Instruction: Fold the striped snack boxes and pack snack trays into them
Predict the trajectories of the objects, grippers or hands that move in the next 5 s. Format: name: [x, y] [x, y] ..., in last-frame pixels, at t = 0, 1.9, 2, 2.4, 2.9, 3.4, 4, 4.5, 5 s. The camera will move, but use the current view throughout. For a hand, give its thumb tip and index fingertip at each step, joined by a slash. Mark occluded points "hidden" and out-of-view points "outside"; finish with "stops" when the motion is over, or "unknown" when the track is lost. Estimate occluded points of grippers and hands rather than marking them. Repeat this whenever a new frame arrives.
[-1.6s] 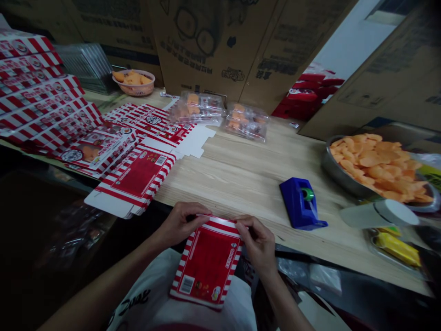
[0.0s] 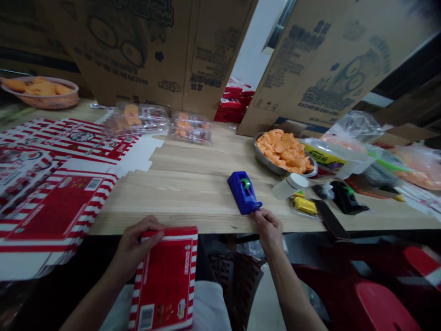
red-and-white striped snack box: [165, 279] [108, 233] [64, 190] outside stops
red-and-white striped snack box: [52, 216] [52, 216] [52, 216] [52, 216] [71, 209] [55, 221] [138, 226] [155, 236] [158, 267]
left hand: [164, 233]/[165, 233] [61, 289]/[102, 209] [32, 246]/[22, 180] [58, 211]/[25, 186] [87, 226]/[54, 196] [84, 224]/[48, 189] [124, 219]/[132, 214] [141, 236]/[150, 228] [139, 228]/[143, 210]

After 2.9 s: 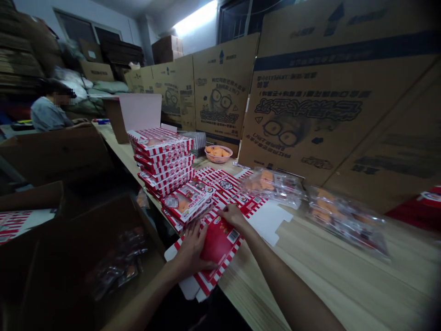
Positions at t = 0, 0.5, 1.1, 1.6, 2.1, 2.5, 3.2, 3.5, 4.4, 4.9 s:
red-and-white striped snack box: [212, 244] [235, 274] outside outside outside outside outside outside outside outside
left hand: [216, 268]/[207, 225] [232, 280]/[225, 232] [285, 327]/[279, 315] outside outside/[285, 315] outside outside outside outside outside
right hand: [217, 212]/[221, 215] [262, 240]/[260, 248] outside/[381, 329] outside outside outside outside outside outside outside

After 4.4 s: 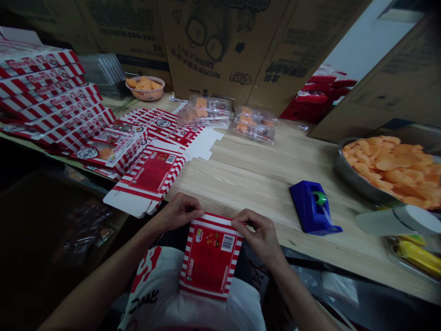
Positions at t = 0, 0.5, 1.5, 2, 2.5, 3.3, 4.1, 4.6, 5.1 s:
red-and-white striped snack box: [212, 257] [211, 258] [227, 258] [220, 236] [202, 247] [226, 202] hidden hidden [223, 194]
clear wrapped snack tray: [254, 123] [254, 123] [254, 123] [254, 123] [254, 123] [254, 123] [254, 123] [255, 135] [256, 146]
left hand: [205, 212]/[200, 221] [204, 219]/[208, 220] [226, 221]/[223, 213] [238, 192]/[232, 190] [241, 213]/[240, 214] [205, 169]/[201, 166] unknown
right hand: [232, 220]/[236, 229] [233, 232]/[231, 231] [331, 220]/[331, 223] [334, 237]/[329, 240] [255, 232]/[258, 240] [264, 192]/[241, 190] [244, 120]/[246, 107] unknown

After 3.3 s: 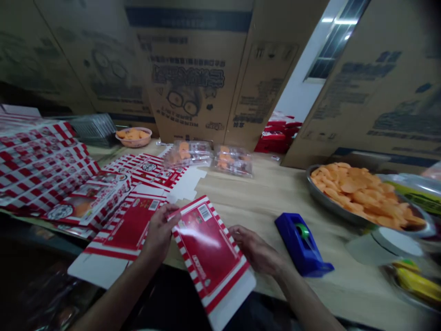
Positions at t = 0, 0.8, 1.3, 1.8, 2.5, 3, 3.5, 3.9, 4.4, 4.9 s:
red-and-white striped snack box: [209, 253] hidden hidden [211, 237] [195, 239] [191, 245] [195, 253] [194, 254] [193, 254] [205, 310]
clear wrapped snack tray: [234, 160] [234, 160] [236, 170] [238, 180] [241, 174] [246, 227] [244, 232] [241, 238] hidden hidden
right hand: [244, 236]/[224, 234] [223, 158]/[223, 147] unknown

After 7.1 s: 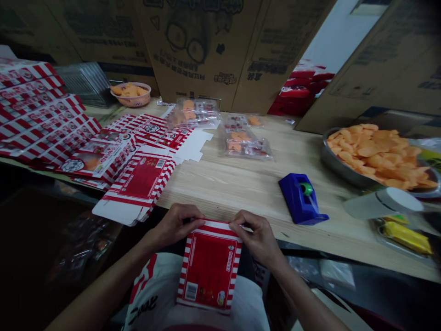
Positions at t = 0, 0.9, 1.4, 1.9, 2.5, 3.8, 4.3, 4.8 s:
red-and-white striped snack box: [210, 266] [213, 262] [220, 255] [222, 263] [224, 269] [172, 207] [83, 148] [83, 148]
red-and-white striped snack box: [140, 182] [140, 182] [140, 182] [140, 182] [140, 182] [140, 182] [140, 182] [151, 180]
left hand: [204, 219]/[204, 224] [210, 223]/[208, 219] [221, 223]/[214, 217] [222, 224]/[216, 217] [232, 229]/[228, 225] [167, 227]/[173, 189] [136, 170]/[118, 150] [162, 193]/[135, 164]
right hand: [230, 220]/[235, 230] [248, 233]/[250, 215] [320, 207]/[318, 211] [319, 222]/[322, 229] [238, 228]/[244, 230] unknown

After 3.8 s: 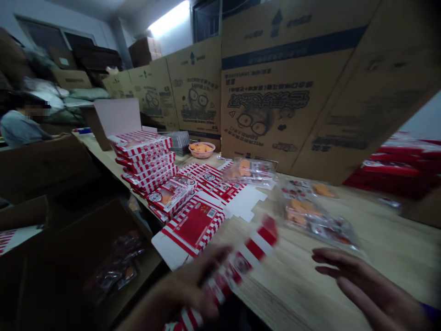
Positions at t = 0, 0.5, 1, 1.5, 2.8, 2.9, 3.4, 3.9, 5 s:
red-and-white striped snack box: [227, 276] [168, 186] stops
red-and-white striped snack box: [192, 228] [192, 228] [201, 227] [227, 254] outside outside outside outside outside
left hand: [221, 302]/[228, 252] [194, 213]/[187, 193] [207, 246]/[193, 207] [224, 256]/[219, 232] [253, 327]/[258, 309] [250, 308]/[250, 277] [255, 298]/[258, 302] [250, 300]/[251, 295] [263, 309]/[266, 323]

